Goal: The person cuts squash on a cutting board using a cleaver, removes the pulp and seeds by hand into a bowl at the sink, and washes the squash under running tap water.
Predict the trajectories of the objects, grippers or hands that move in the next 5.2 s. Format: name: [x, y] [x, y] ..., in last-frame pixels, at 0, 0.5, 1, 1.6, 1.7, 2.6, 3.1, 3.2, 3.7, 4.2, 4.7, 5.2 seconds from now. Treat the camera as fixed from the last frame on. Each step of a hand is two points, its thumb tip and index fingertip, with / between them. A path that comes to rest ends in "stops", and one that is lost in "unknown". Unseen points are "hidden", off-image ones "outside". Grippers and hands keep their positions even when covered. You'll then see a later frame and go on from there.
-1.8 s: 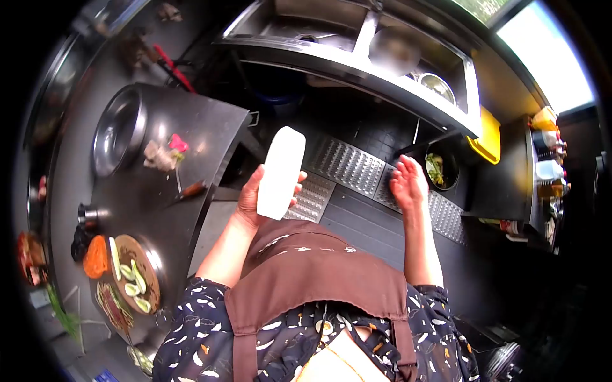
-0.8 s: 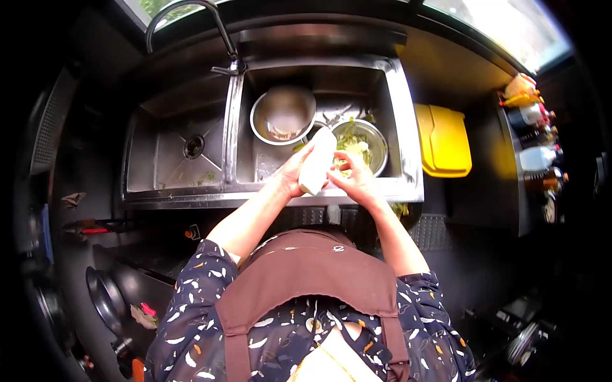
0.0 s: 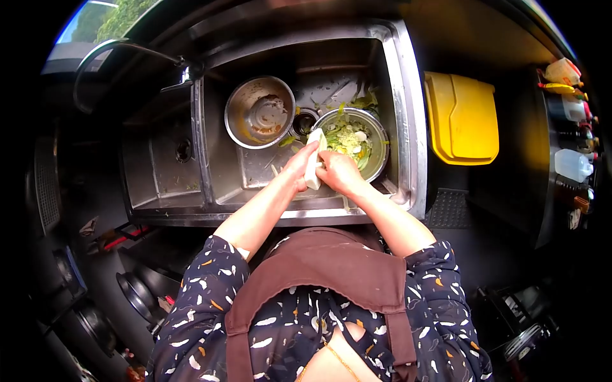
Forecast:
peeled pale squash half: [314, 159] [319, 153] [329, 156] [319, 165] [319, 165] [323, 169] [320, 156] [320, 157] [322, 156] [314, 158] [316, 162] [314, 164]
left hand: [316, 142]/[326, 148] [320, 136]/[328, 139] [327, 139]/[342, 151] [322, 141]/[334, 152] [322, 143]/[332, 154] [328, 148]/[335, 162] [318, 138]/[336, 149] [320, 139]/[334, 149] [325, 141]/[325, 142] [310, 140]/[327, 151] [314, 140]/[334, 152] [314, 140]/[334, 152]
right hand: [315, 171]/[322, 161] [321, 157]/[322, 142] [350, 135]/[355, 126] [322, 161]/[316, 136] [321, 162]/[315, 140] [327, 156]/[319, 145] [337, 148]/[345, 126] [324, 159]/[340, 124] [322, 148]/[332, 126] [338, 150]/[342, 145] [323, 153]/[322, 131] [323, 159]/[317, 132]

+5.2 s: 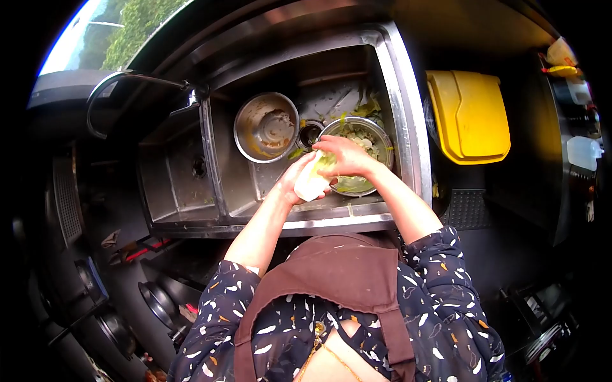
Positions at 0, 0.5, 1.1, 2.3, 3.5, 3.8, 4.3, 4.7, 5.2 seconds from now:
peeled pale squash half: [315, 176] [319, 177] [318, 174] [316, 174] [305, 133] [314, 135] [316, 137] [303, 143] [316, 180]
left hand: [313, 152]/[334, 163] [316, 155]/[333, 166] [315, 156]/[333, 167] [305, 158]/[329, 164] [295, 128]/[310, 124] [315, 134]/[308, 117] [319, 138]/[308, 116] [286, 133]/[309, 128] [298, 166]/[331, 169]
right hand: [323, 170]/[317, 144] [328, 166]/[320, 150] [323, 170]/[330, 138] [344, 143]/[348, 146] [327, 156]/[332, 161] [318, 141]/[315, 153] [315, 153]/[308, 154] [321, 157]/[330, 140] [347, 129]/[353, 131]

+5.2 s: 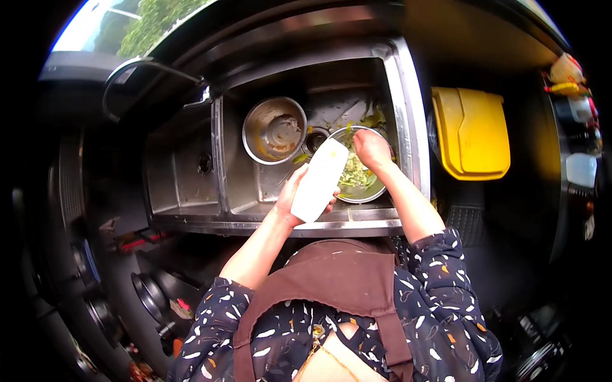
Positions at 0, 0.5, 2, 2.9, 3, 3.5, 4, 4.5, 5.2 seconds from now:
peeled pale squash half: [319, 180] [266, 218] [221, 375] [200, 363] [200, 363] [200, 363] [200, 363] hidden hidden
peeled pale squash half: hidden [189, 352] [189, 352] [187, 350] [188, 348] [173, 341] [257, 342] [243, 288] [280, 174]
left hand: [304, 165]/[334, 171] [243, 215]/[278, 200] [222, 375]/[221, 372] [189, 356]/[185, 355] [191, 355]/[185, 352] [179, 350]/[169, 345] [250, 358]/[248, 345] [227, 282]/[250, 302] [266, 154]/[290, 161]
right hand: [352, 136]/[358, 139] [330, 153]/[333, 151] [194, 321]/[199, 322] [197, 331]/[202, 334] [199, 335]/[205, 337] [218, 341]/[224, 342] [258, 347]/[259, 343] [248, 289]/[251, 283] [269, 197]/[274, 186]

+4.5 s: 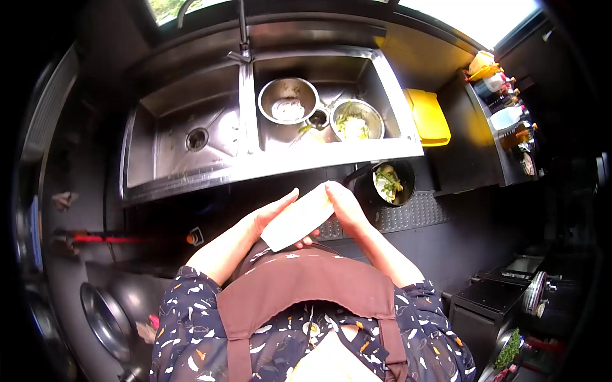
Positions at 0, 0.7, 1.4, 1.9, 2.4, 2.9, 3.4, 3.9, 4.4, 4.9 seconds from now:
peeled pale squash half: [298, 218] [320, 115] [340, 121] [346, 128] [338, 126] [342, 129] [342, 132] [342, 131] [340, 134] [338, 127]
left hand: [294, 193]/[321, 219] [319, 92]/[335, 100] [343, 103]/[347, 112] [346, 108]/[353, 121] [337, 107]/[348, 113] [341, 109]/[352, 121] [345, 110]/[352, 123] [344, 109]/[352, 125] [346, 113]/[351, 129] [341, 107]/[348, 121]
right hand: [328, 188]/[321, 193] [333, 112]/[333, 108] [351, 119]/[353, 116] [357, 111]/[357, 113] [352, 115]/[352, 115] [349, 118]/[347, 113] [345, 124]/[344, 114] [350, 117]/[346, 116] [345, 122]/[339, 120] [347, 122]/[342, 113]

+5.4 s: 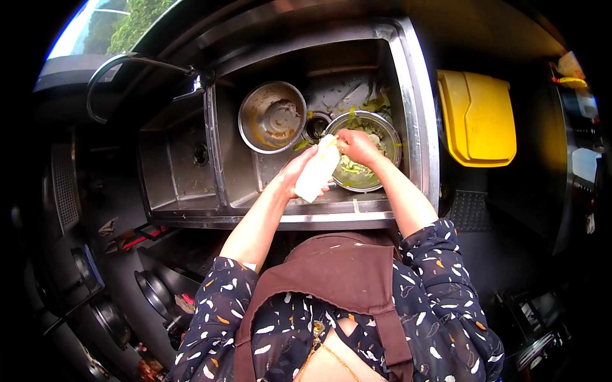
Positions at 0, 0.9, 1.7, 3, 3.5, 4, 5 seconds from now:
peeled pale squash half: [318, 169] [322, 128] [318, 115] [317, 154] [315, 149] [315, 125] [280, 141]
left hand: [315, 146]/[332, 163] [314, 112]/[330, 117] [309, 99]/[321, 102] [306, 132]/[333, 146] [305, 128]/[330, 138] [301, 110]/[323, 116] [258, 134]/[281, 125]
right hand: [338, 145]/[338, 139] [318, 150]/[319, 147] [332, 144]/[334, 143] [331, 131]/[339, 113] [329, 136]/[326, 129] [312, 146]/[316, 144] [283, 154]/[301, 132]

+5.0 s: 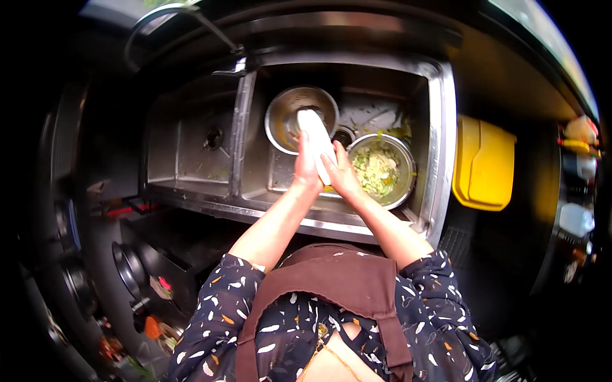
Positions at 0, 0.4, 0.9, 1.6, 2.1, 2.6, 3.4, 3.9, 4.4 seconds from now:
peeled pale squash half: [318, 145] [228, 212] [172, 255] [158, 187] [162, 102] [174, 100] [174, 90] [174, 118] [171, 143]
chrome faucet lever: [226, 72] [226, 72] [226, 72] [236, 66] [244, 69] stops
left hand: [300, 132]/[321, 130] [210, 200]/[232, 194] [161, 253]/[170, 243] [146, 179]/[160, 173] [154, 96]/[165, 87] [170, 97]/[181, 93] [173, 86]/[178, 84] [172, 117]/[173, 115] [163, 245]/[165, 239]
right hand: [320, 157]/[337, 142] [277, 144]/[281, 135] [211, 204]/[205, 187] [219, 78]/[224, 65] [160, 89]/[161, 85] [173, 113]/[175, 104] [203, 97]/[209, 100] [178, 127]/[182, 109] [168, 137]/[167, 132]

